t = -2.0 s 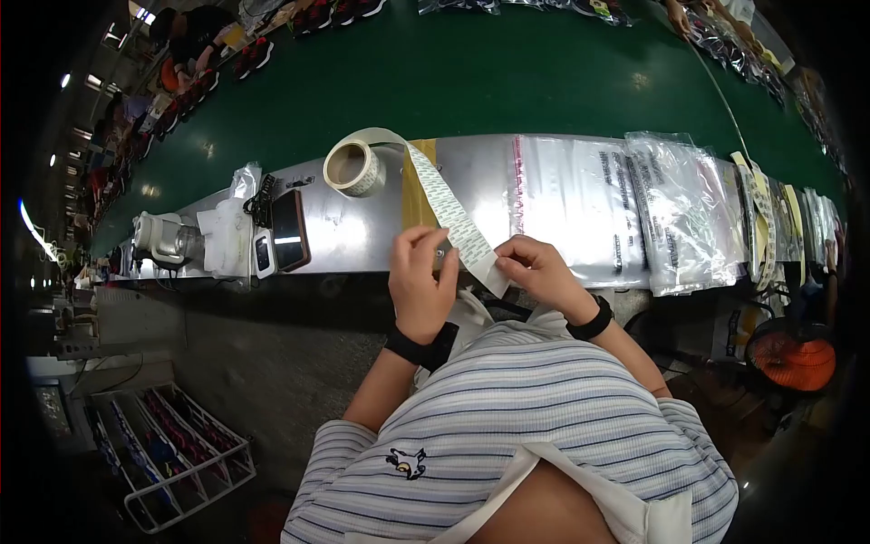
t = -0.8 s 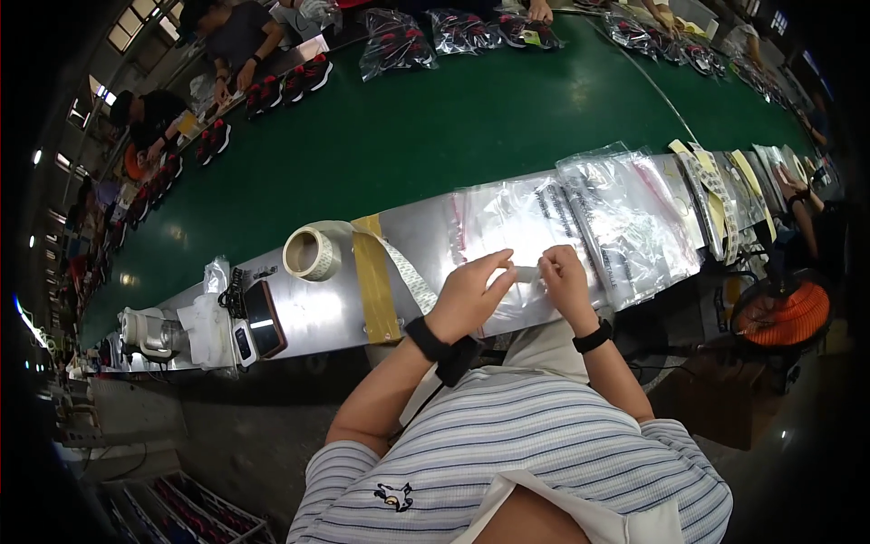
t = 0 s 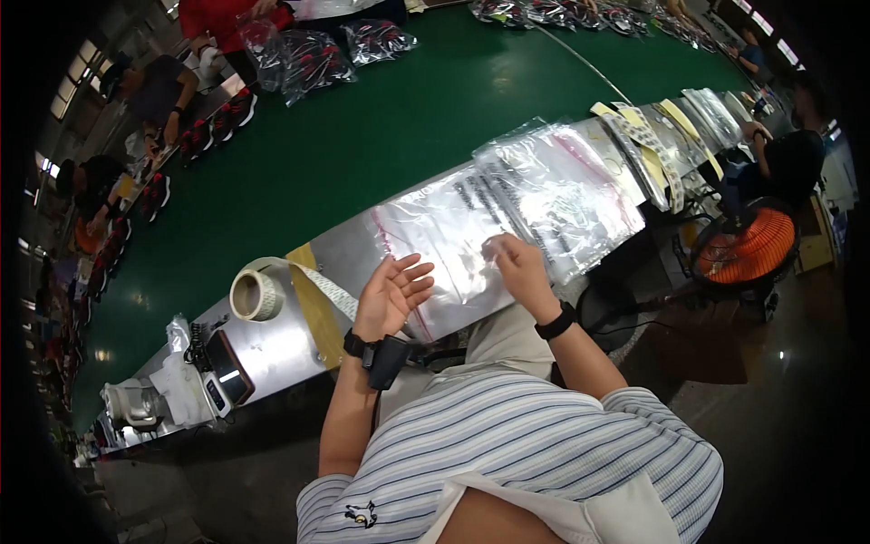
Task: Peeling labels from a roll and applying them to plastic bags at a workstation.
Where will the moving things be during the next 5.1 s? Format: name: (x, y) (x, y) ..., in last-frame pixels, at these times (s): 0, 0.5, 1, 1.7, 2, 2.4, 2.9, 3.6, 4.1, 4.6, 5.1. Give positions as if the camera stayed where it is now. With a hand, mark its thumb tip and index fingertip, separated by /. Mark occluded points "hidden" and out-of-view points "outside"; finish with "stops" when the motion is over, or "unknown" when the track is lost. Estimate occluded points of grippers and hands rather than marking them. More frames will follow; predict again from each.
clear plastic bag: (449, 245) (560, 200) (559, 201) (559, 201) (559, 201) (559, 201) (559, 201) (559, 201) hidden hidden hidden
clear plastic bag: hidden (447, 256) (447, 256) (447, 256) (447, 256) (450, 253) (456, 246) (450, 252) (556, 186) (548, 202) (548, 202)
small white label: hidden hidden hidden (375, 334) (388, 323) (411, 287) (435, 251) hidden hidden hidden hidden
left hand: (385, 257)/(417, 258) (380, 364)/(388, 376) (408, 353)/(419, 352) (370, 337)/(372, 330) (385, 332)/(380, 318) (442, 340)/(426, 318) (427, 251)/(453, 251) (379, 278)/(418, 277) (367, 339)/(341, 315) (372, 330)/(364, 311) (330, 292)/(343, 283)
right hand: (494, 249)/(492, 254) (637, 242)/(636, 248) (399, 331)/(399, 335) (386, 330)/(386, 328) (421, 307)/(428, 300) (471, 263)/(476, 262) (473, 260)/(474, 261) (477, 289)/(472, 265) (634, 225)/(643, 218) (488, 233)/(486, 212) (411, 348)/(422, 349)

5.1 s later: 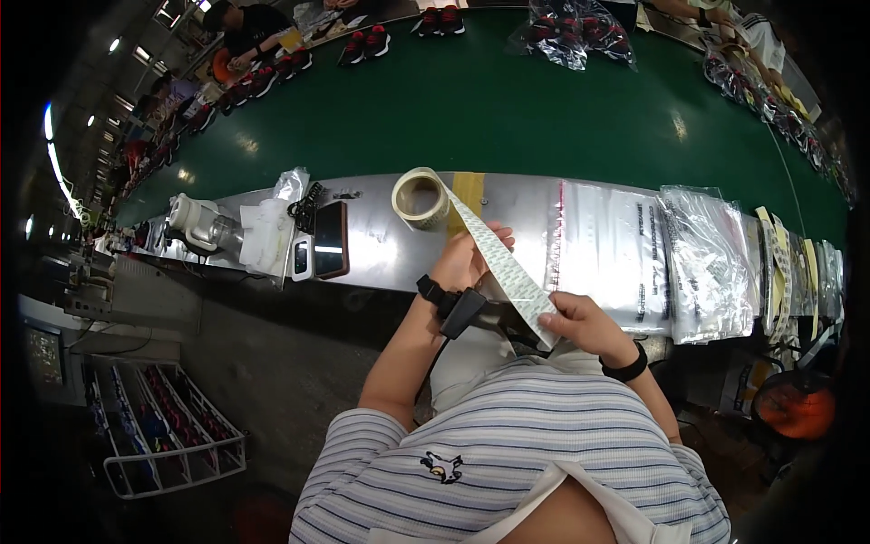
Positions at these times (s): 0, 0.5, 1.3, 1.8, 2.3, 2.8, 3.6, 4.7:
small white label: hidden hidden (534, 305) (514, 285) (538, 277) (568, 270) (606, 262) hidden
left hand: (483, 225)/(496, 224) (458, 263)/(458, 249) (534, 304)/(536, 297) (505, 270)/(508, 273) (507, 270)/(520, 261) (563, 302)/(555, 264) (597, 235)/(616, 258) (520, 274)/(520, 251)
right hand: (540, 317)/(546, 323) (581, 316)/(588, 323) (542, 316)/(538, 307) (546, 314)/(539, 310) (559, 306)/(562, 298) (622, 273)/(627, 278) (602, 297)/(619, 266) (542, 299)/(538, 296)

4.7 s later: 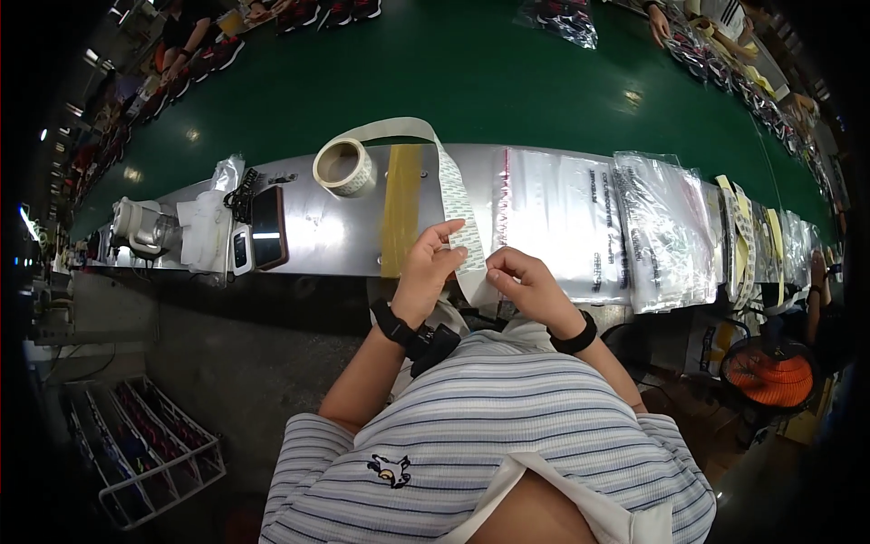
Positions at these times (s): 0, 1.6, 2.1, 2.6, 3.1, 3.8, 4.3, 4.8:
clear plastic bag: (563, 226) (563, 224) (568, 220) (568, 226) (662, 233) stops
small white label: hidden hidden (548, 237) (581, 246) hidden hidden hidden hidden
small white label: hidden hidden hidden hidden hidden hidden (443, 233) (501, 232)
left hand: (464, 250)/(463, 226) (511, 284)/(505, 257) (550, 225)/(561, 220) (500, 204)/(527, 215) (418, 249)/(409, 219) (461, 253)/(444, 226) (432, 233)/(438, 233) (514, 288)/(512, 253)
right hand: (489, 276)/(486, 273) (555, 237)/(563, 237) (599, 239)/(593, 240) (589, 251)/(589, 244) (698, 299)/(696, 305) (486, 265)/(487, 261) (493, 269)/(495, 262) (554, 236)/(563, 233)

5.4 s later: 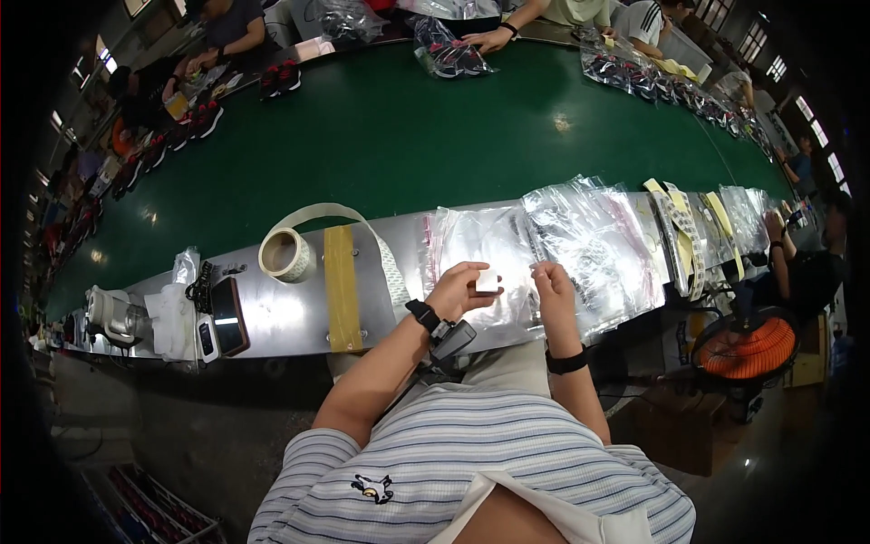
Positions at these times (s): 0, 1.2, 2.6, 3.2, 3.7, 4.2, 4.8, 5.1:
clear plastic bag: (487, 261) (600, 252) (597, 257) (597, 257) (597, 257) (597, 257) hidden hidden
clear plastic bag: hidden (490, 275) (488, 269) (491, 269) (500, 266) (503, 274) (600, 259) (587, 260)
small white label: hidden hidden hidden hidden (489, 284) (510, 284) hidden hidden
left hand: (478, 270)/(491, 268) (404, 321)/(394, 288) (458, 346)/(448, 310) (451, 335)/(442, 311) (487, 272)/(498, 271) (443, 256)/(465, 269) (369, 307)/(343, 275) (374, 305)/(355, 276)
right hand: (533, 269)/(530, 272) (632, 301)/(628, 304) (479, 287)/(490, 282) (511, 284)/(515, 284) (529, 271)/(523, 274) (514, 289)/(507, 291) (636, 316)/(627, 326) (447, 308)/(447, 309)

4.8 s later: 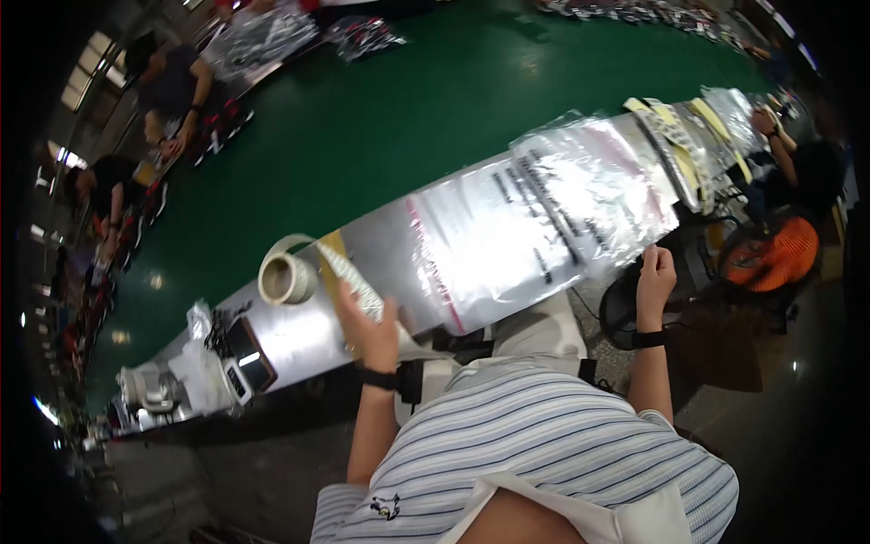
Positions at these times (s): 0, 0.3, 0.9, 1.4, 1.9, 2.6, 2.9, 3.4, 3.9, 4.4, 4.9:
roll of white labels: (287, 279) (293, 274) (292, 280) (304, 278) (261, 287) (272, 279) stops
small white label: hidden hidden hidden hidden hidden (424, 324) (422, 324) (392, 305) (451, 276) (498, 254) (529, 225)
left hand: (380, 304)/(346, 281) (384, 301)/(359, 277) (377, 291)/(368, 281) (335, 259)/(348, 252) (427, 326)/(435, 322) (429, 328)/(426, 318) (404, 313)/(409, 311) (395, 308)/(400, 304) (474, 313)/(453, 285) (492, 248)/(503, 236) (406, 281)/(412, 268)
right hand: (652, 245)/(645, 257) (455, 285)/(456, 286) (439, 309)/(439, 309) (500, 289)/(492, 283) (450, 315)/(463, 316) (427, 326)/(429, 323) (434, 322)/(438, 316) (441, 326)/(451, 322) (505, 243)/(512, 246) (525, 234)/(519, 235) (555, 219)/(545, 219)

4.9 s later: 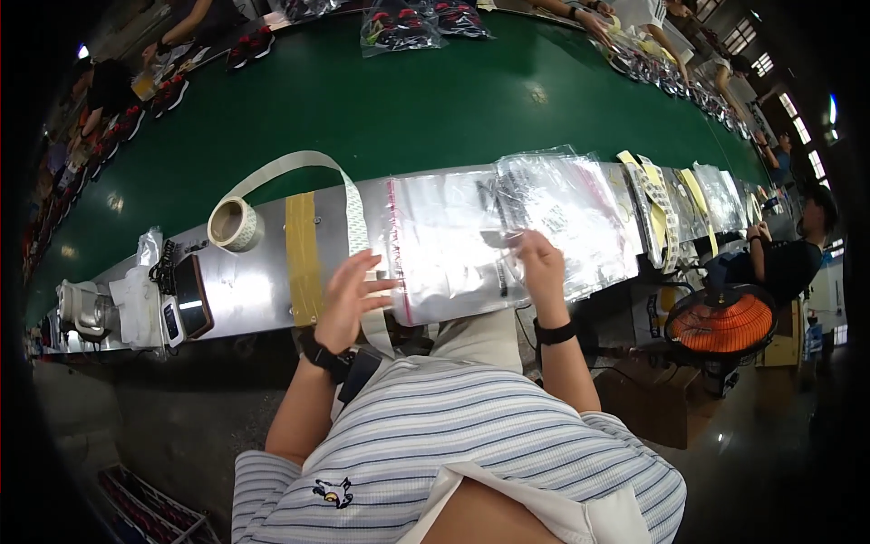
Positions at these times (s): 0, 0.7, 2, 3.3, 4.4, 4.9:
roll of white labels: (235, 226) (230, 229) (230, 228) (230, 228) (226, 235) (218, 236)
clear plastic bag: (469, 239) (564, 225) (564, 225) (564, 225) hidden hidden
clear plastic bag: hidden (454, 239) (451, 239) (452, 233) (556, 225) (556, 225)
left hand: (363, 262)/(371, 251) (382, 281)/(381, 252) (422, 312)/(414, 282) (461, 228)/(476, 241) (366, 278)/(353, 245) (363, 307)/(356, 299)
right hand: (522, 239)/(512, 237) (441, 288)/(438, 276) (432, 265)/(443, 255) (457, 262)/(462, 247) (444, 278)/(440, 269) (380, 299)/(376, 297)

